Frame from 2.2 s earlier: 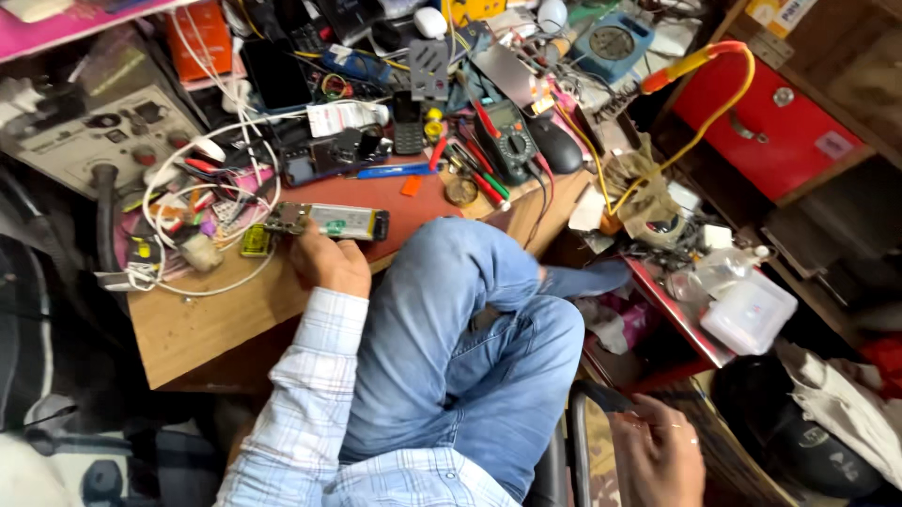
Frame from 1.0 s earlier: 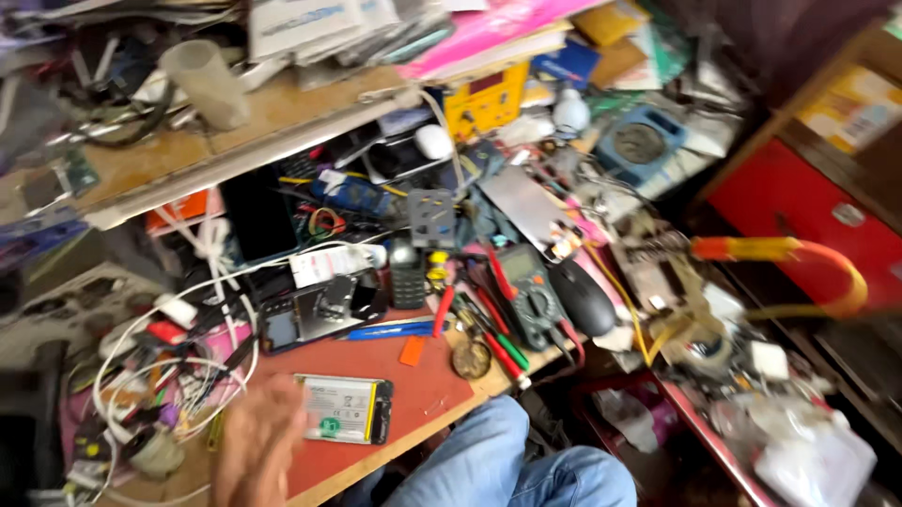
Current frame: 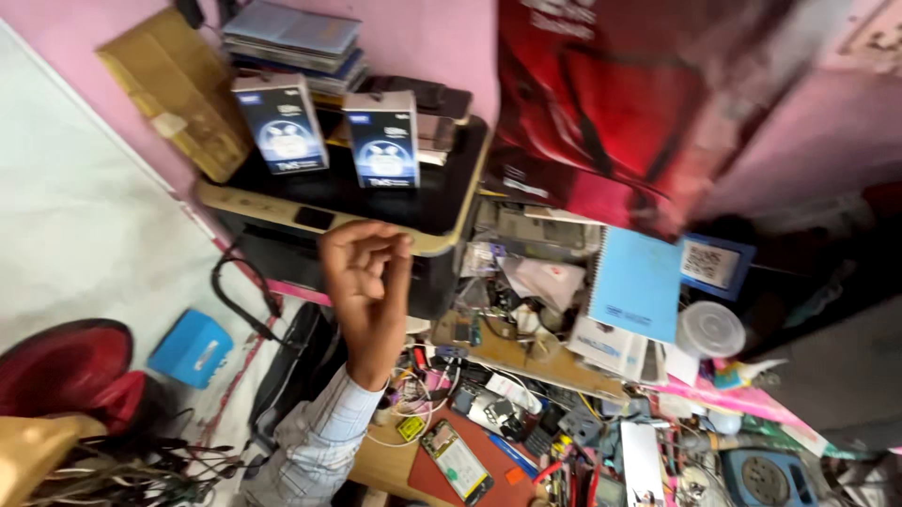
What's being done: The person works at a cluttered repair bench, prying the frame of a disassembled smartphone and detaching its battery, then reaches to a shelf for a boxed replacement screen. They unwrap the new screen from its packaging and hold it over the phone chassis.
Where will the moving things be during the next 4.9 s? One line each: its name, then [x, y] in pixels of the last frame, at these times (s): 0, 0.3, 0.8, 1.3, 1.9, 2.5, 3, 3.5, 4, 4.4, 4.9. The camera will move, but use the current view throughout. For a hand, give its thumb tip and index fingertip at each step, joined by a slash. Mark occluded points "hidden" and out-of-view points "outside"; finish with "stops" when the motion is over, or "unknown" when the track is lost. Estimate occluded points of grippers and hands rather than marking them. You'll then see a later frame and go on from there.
light blue striped Quanx sleeve: [290, 28] [290, 28] [290, 28] [310, 18] [297, 15] outside [284, 4] outside [522, 190] [659, 332] outside
left hand: [406, 250]/[377, 228] [343, 297]/[307, 283] [321, 359]/[288, 339] [315, 349]/[276, 337] [318, 345]/[282, 333] [321, 338]/[281, 325] [329, 332]/[309, 313] [326, 307]/[290, 292] [437, 288]/[417, 238] [521, 255]/[583, 276] outside/[502, 470]
right hand: [599, 487]/[598, 480] [618, 313]/[609, 300] outside/[388, 42] outside/[333, 40] outside/[332, 43] outside outside/[298, 14] outside [642, 117]/[627, 109] [706, 364]/[703, 324] outside

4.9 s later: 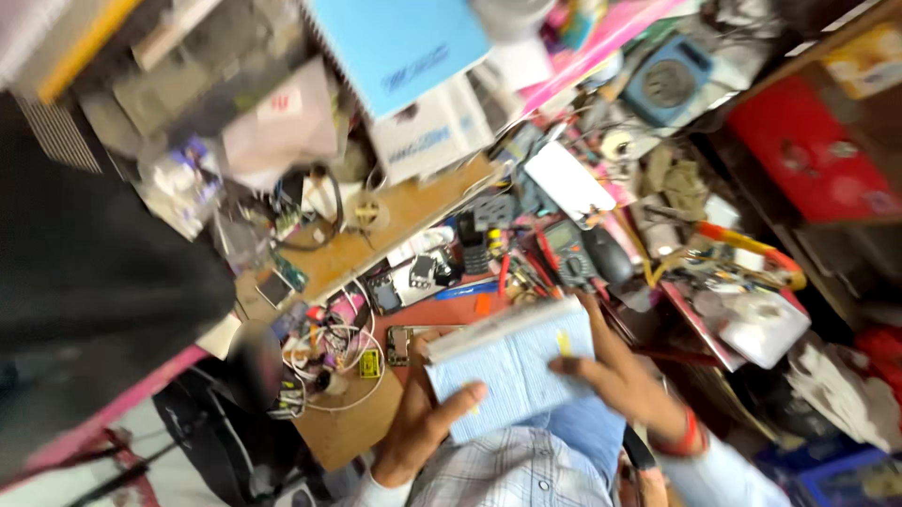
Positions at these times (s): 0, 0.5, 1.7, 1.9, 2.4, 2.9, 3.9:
light blue striped Quanx sleeve: [510, 369] [402, 422] [353, 379] [363, 368] [387, 396] [369, 426] [327, 445]
white Bhaiwad sleeve: hidden [375, 389] [335, 374] [346, 357] stops
left hand: [478, 387]/[456, 334] [379, 432]/[359, 408] [361, 424]/[357, 393] [364, 433]/[363, 405] [430, 424]/[385, 389] [423, 435]/[365, 389] [355, 489]/[293, 425]
right hand: [571, 358]/[574, 290] [426, 389]/[425, 347] [369, 330]/[374, 309] [390, 313]/[394, 300] [442, 350]/[447, 318] [437, 359]/[425, 349] [465, 359]/[458, 359]

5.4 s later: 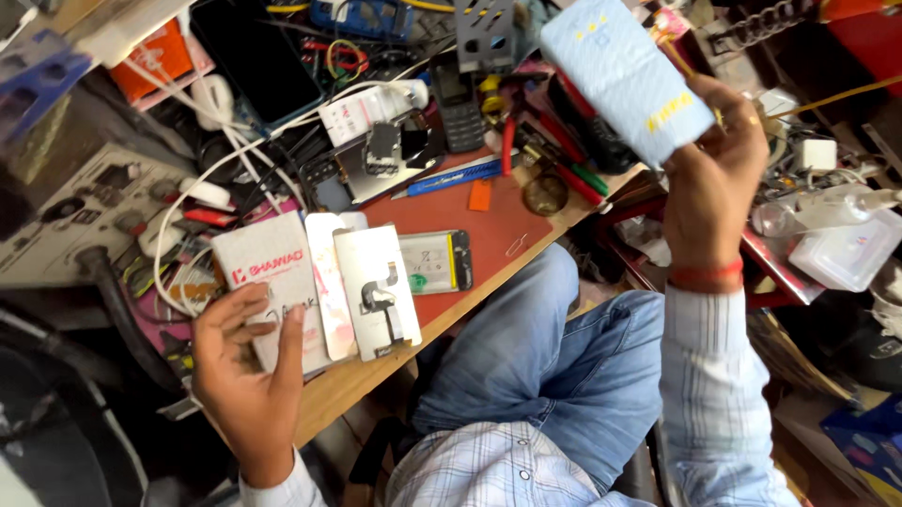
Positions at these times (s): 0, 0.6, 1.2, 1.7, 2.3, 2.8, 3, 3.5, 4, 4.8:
light blue striped Quanx sleeve: [626, 73] [552, 81] stops
bare phone screens with black flex cables: [369, 289] [369, 289] [361, 287] [560, 131] [594, 67] stops
white Bhaiwad sleeve: [272, 289] [273, 286] [273, 287] [273, 287] [284, 290] [346, 299] [354, 306] [354, 334] [244, 344] [189, 276]
grey combo LCD sleeve with blue print: hidden hidden hidden hidden hidden [237, 288] [237, 288] [237, 288] [237, 288] [339, 257]
left hand: [302, 313]/[250, 288] [347, 310]/[301, 291] [371, 323]/[307, 280] [373, 316]/[313, 270] [335, 295]/[212, 278] [366, 327]/[283, 283] [372, 335]/[311, 289] [386, 339]/[300, 315] [305, 356]/[159, 346] [232, 264]/[128, 246]
right hand: [670, 137]/[698, 72] [623, 162]/[648, 120] [417, 345]/[410, 297] [610, 153]/[619, 140] [645, 45]/[650, 30] [461, 224]/[456, 223] [416, 271]/[387, 259] [400, 348]/[372, 306] [350, 300]/[339, 285] [387, 264]/[374, 242]

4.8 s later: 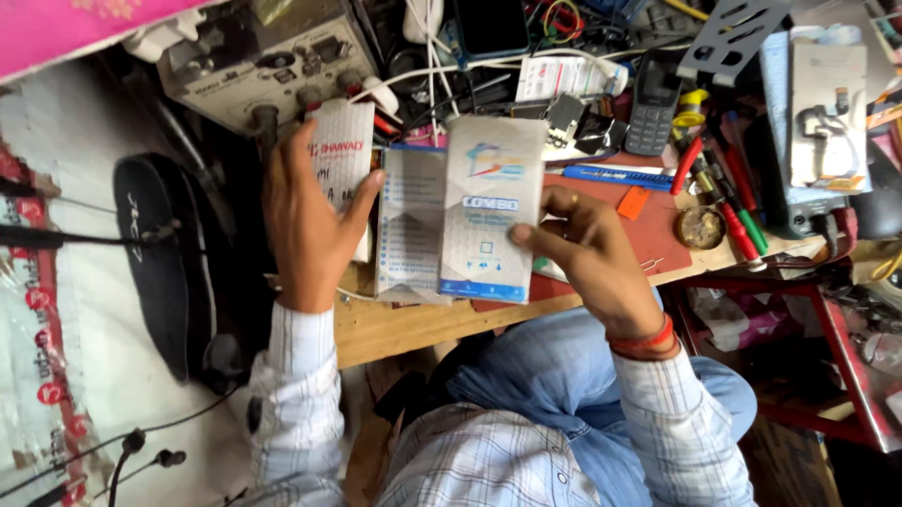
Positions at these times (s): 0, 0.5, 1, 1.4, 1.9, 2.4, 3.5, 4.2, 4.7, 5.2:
grey combo LCD sleeve with blue print: [492, 208] [485, 267] [528, 305] [528, 307] [526, 377] [528, 378] [520, 380] [510, 399] [507, 402] [514, 391]
pinkish-backed screen with copper flex cable: hidden hidden hidden hidden [591, 385] [617, 319] [616, 293] [634, 282] [579, 322] [582, 319]
left hand: [380, 175]/[309, 121] [474, 323]/[436, 221] [488, 323]/[492, 265] [484, 331]/[483, 252] [466, 418]/[529, 329] [469, 423]/[556, 364] [463, 428]/[562, 374] [455, 460]/[557, 389] [460, 444]/[566, 382] [474, 413]/[576, 356]
right hand: [521, 234]/[513, 209] [525, 325]/[561, 240] [580, 300]/[580, 285] [578, 324]/[585, 279] [617, 387]/[593, 368] [676, 290]/[679, 284] [700, 245]/[669, 245] [744, 204]/[714, 206] [658, 268]/[637, 268] [645, 280]/[629, 276]

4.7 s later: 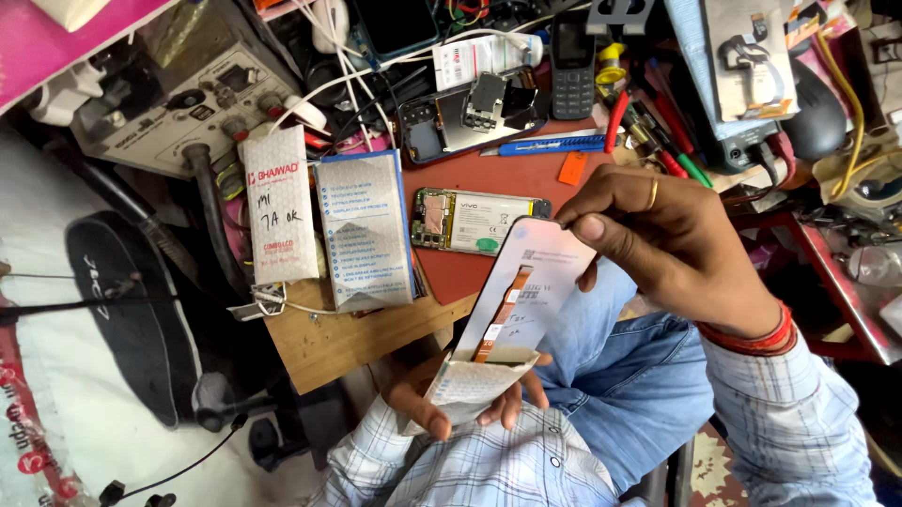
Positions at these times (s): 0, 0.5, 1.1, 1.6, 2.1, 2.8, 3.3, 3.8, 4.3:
grey combo LCD sleeve with blue print: [475, 387] [479, 376] [446, 361] [279, 181] [282, 188] [248, 147] stops
grey combo LCD sleeve with blue print: [365, 230] [365, 230] [365, 230] [365, 231] [403, 192] [338, 341] [252, 354] [253, 354] [362, 362]
left hand: [434, 437]/[538, 356] [439, 404]/[545, 329] [418, 358]/[494, 314] [276, 175]/[235, 143] [273, 193]/[223, 167] [427, 386]/[361, 241] [327, 418]/[242, 288] [320, 417]/[223, 293] [436, 409]/[357, 313]
right hand: [585, 228]/[569, 232] [579, 242]/[566, 242] [481, 300]/[474, 276] [390, 227]/[385, 147] [448, 155]/[469, 135] [463, 292]/[441, 275] [481, 277]/[468, 276] [513, 260]/[495, 256] [465, 322]/[445, 320]

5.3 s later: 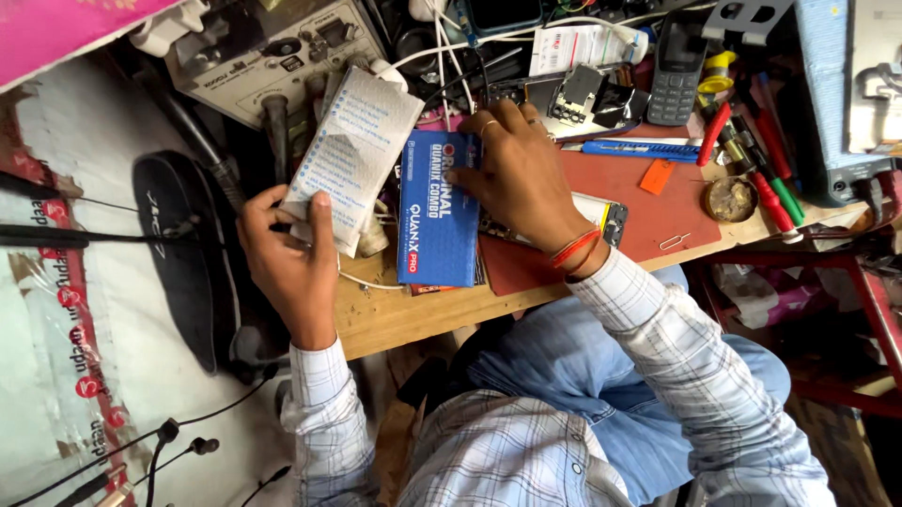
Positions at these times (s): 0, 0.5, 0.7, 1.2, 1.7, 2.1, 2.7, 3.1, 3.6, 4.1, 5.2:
blue Original Quanx Combo pack: [440, 208] [525, 181] [516, 271] [515, 310] [499, 329] [496, 367] [335, 242] [347, 121] [346, 153] stops
black replacement phone screen: hidden hidden hidden [567, 289] [600, 281] [580, 296] hidden hidden hidden hidden hidden
black and orange Ronx LCD pack: [444, 289] [444, 289] [444, 289] [444, 289] [444, 289] [444, 289] [444, 289] [437, 213] [565, 243] [537, 318] [509, 372]
left hand: [327, 197]/[285, 192] [318, 216]/[281, 215] [500, 345]/[420, 261] [495, 328]/[475, 249] [487, 379]/[498, 281] [461, 392]/[549, 343] [381, 283]/[317, 223] [387, 150]/[299, 100] [540, 359]/[478, 231] [521, 328]/[494, 267] [468, 394]/[569, 366]
right hand: [458, 173]/[470, 126] [598, 142]/[611, 123] [588, 258]/[593, 228] [593, 314]/[588, 300] [663, 296]/[654, 276] [646, 276]/[653, 251] [471, 237]/[495, 170] [457, 227]/[475, 179] [560, 286]/[636, 190] [596, 328]/[593, 304] [672, 265]/[660, 248]

